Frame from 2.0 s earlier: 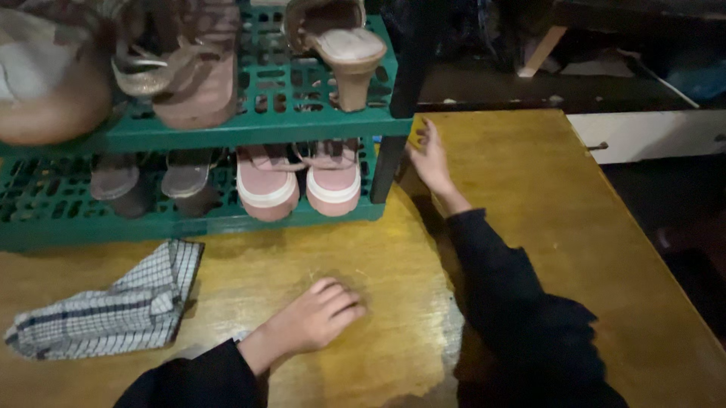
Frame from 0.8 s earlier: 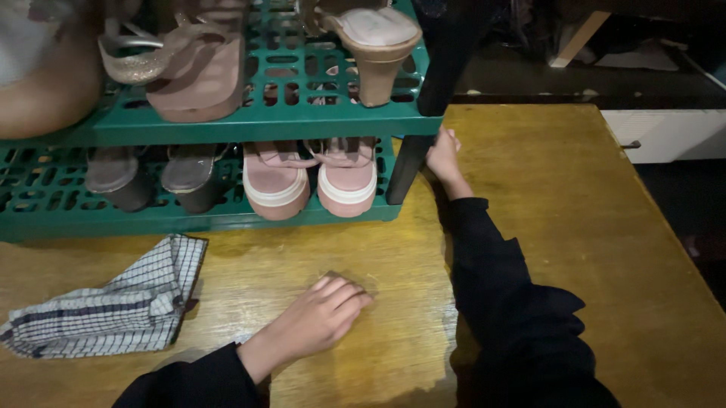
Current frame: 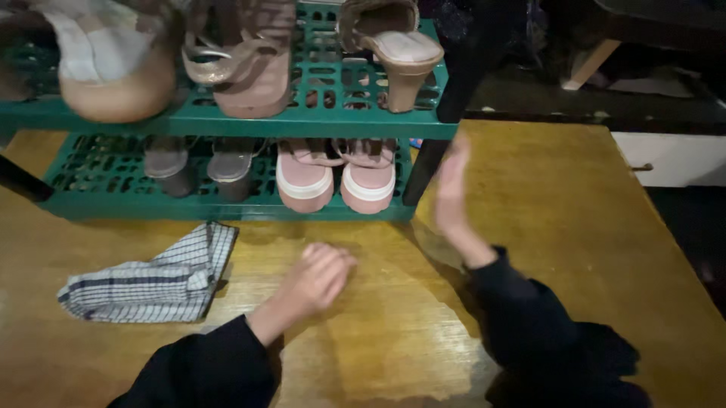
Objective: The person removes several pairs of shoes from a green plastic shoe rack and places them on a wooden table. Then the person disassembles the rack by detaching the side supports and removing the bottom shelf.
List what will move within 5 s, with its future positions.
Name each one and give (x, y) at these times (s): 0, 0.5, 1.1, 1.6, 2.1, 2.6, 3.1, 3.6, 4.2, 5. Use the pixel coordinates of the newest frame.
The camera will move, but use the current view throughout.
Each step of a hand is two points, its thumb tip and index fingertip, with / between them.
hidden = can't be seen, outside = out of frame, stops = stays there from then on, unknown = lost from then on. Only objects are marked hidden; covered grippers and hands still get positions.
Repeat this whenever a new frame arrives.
pink platform sandal: (368, 177) (368, 177) (367, 179) (366, 209) (365, 209) (357, 250) (360, 259) (398, 292) (484, 224) (581, 152)
left hand: (342, 273)/(349, 262) (316, 251)/(317, 237) (319, 252)/(323, 236) (323, 258)/(323, 237) (333, 269)/(335, 252) (326, 282)/(326, 262) (329, 287)/(330, 269) (365, 322)/(369, 302) (399, 308)/(414, 284) (407, 313)/(417, 290)
right hand: (449, 159)/(464, 132) (366, 206)/(407, 176) (341, 234)/(358, 196) (357, 310)/(383, 264) (357, 291)/(379, 255) (346, 363)/(362, 315) (330, 378)/(339, 335) (359, 395)/(373, 380) (446, 276)/(490, 246) (570, 187)/(616, 162)

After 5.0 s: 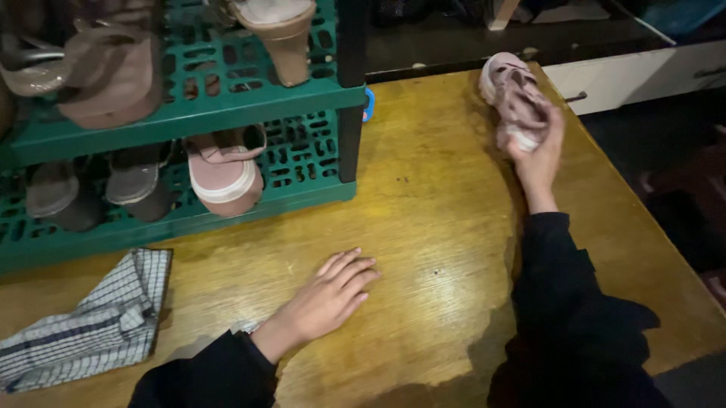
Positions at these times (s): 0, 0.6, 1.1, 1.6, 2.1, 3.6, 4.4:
pink platform sandal: (225, 173) (225, 173) (225, 173) (228, 172) (289, 200) (469, 116) (470, 117)
left hand: (368, 298)/(375, 272) (360, 286)/(362, 279) (254, 206)/(199, 182) (264, 199)/(208, 170) (344, 281)/(322, 246) (322, 259)/(322, 241) (290, 245)/(290, 229)
right hand: (513, 139)/(552, 106) (470, 153)/(487, 135) (323, 253)/(312, 231) (328, 253)/(315, 243) (337, 294)/(339, 222) (467, 161)/(483, 141) (451, 170)/(485, 146)

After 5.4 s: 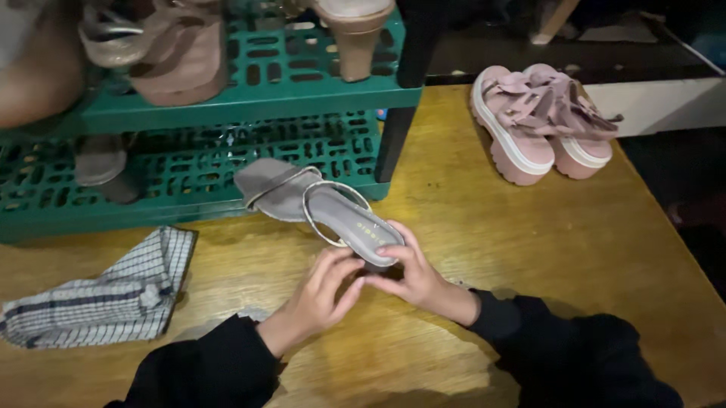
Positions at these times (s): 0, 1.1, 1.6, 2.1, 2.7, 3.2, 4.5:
grey block-heel sandal: (323, 212) (472, 135) (460, 125) (458, 145) stops
grey block-heel sandal: (105, 167) (105, 167) (105, 167) (105, 167) (155, 168) (305, 212) (473, 117)
left hand: (362, 282)/(358, 259) (359, 300)/(381, 287) (359, 291)/(376, 279) (203, 186)/(192, 186) (208, 194)/(150, 177) (368, 298)/(340, 260) (356, 294)/(368, 278)
right hand: (368, 281)/(382, 247) (469, 175)/(495, 163) (462, 167)/(490, 157) (375, 247)/(379, 224) (356, 269)/(350, 258) (354, 310)/(354, 248) (473, 150)/(505, 125)

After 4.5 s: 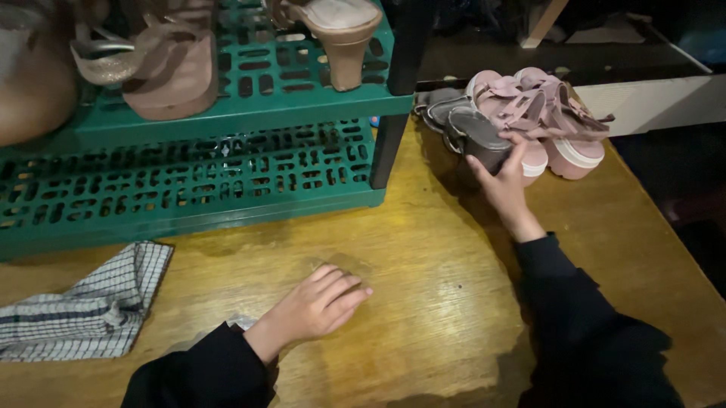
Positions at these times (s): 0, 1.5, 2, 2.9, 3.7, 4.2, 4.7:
beige pointed heel with rhinestone straps: (335, 27) (335, 27) (306, 10) (366, 178) (434, 270) (475, 252) (446, 244)
left hand: (356, 304)/(368, 288) (334, 235)/(332, 217) (359, 69)/(307, 21) (396, 316)/(384, 280) (405, 292)/(402, 283) (409, 265)/(406, 230) (405, 270)/(408, 243)
right hand: (472, 157)/(503, 131) (339, 230)/(340, 194) (351, 222)/(364, 207) (402, 250)/(385, 209) (486, 312)/(489, 307) (528, 294)/(543, 254) (470, 312)/(471, 249)

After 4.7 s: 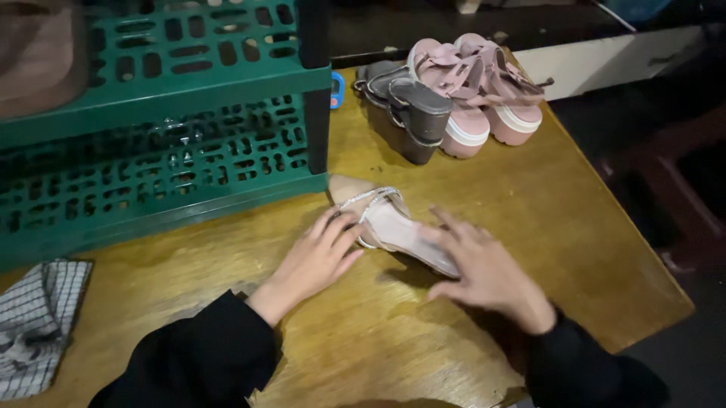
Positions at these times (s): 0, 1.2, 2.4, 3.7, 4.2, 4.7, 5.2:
beige pointed heel with rhinestone straps: (391, 224) (569, 210) stops
pink flip-flop with gold straps: (36, 59) (36, 59) (36, 59) (36, 59) (20, 56) (291, 226) (361, 257)
left hand: (360, 253)/(360, 225) (368, 264)/(377, 236) (241, 244)/(239, 233) (68, 78)/outside (194, 180)/(140, 153) outside/(333, 395) (349, 357)/(349, 337)
right hand: (425, 289)/(421, 226) (555, 223)/(582, 194) (288, 241)/(263, 225) (293, 248)/(265, 248) (309, 247)/(285, 254) (364, 268)/(346, 284) (400, 290)/(374, 265)

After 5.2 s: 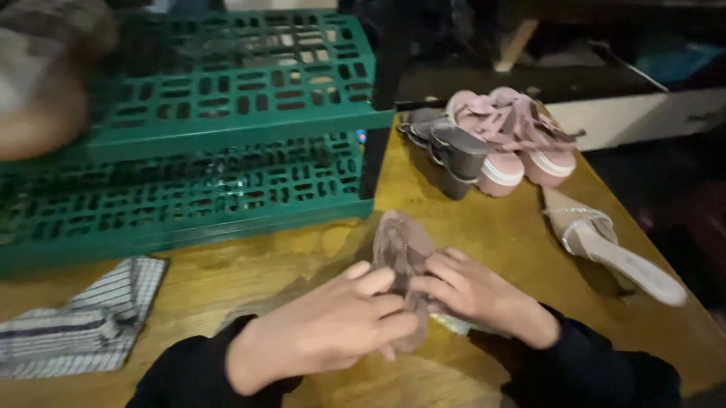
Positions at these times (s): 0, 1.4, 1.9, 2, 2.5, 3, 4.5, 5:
pink flip-flop with gold straps: (403, 266) (414, 202) (412, 206) (412, 206) (425, 211) (527, 239) (513, 265) (513, 265)
left hand: (389, 358)/(390, 339) (416, 278)/(420, 268) (411, 275)/(415, 267) (408, 272)/(412, 264) (404, 270)/(410, 263) (409, 278)/(416, 271) (264, 195)/(262, 186) outside
right hand: (431, 307)/(409, 281) (417, 269)/(423, 225) (395, 155)/(403, 136) (388, 141)/(390, 108) (429, 282)/(409, 252) (545, 314)/(517, 280) (316, 294)/(264, 270) (267, 284)/(227, 283)

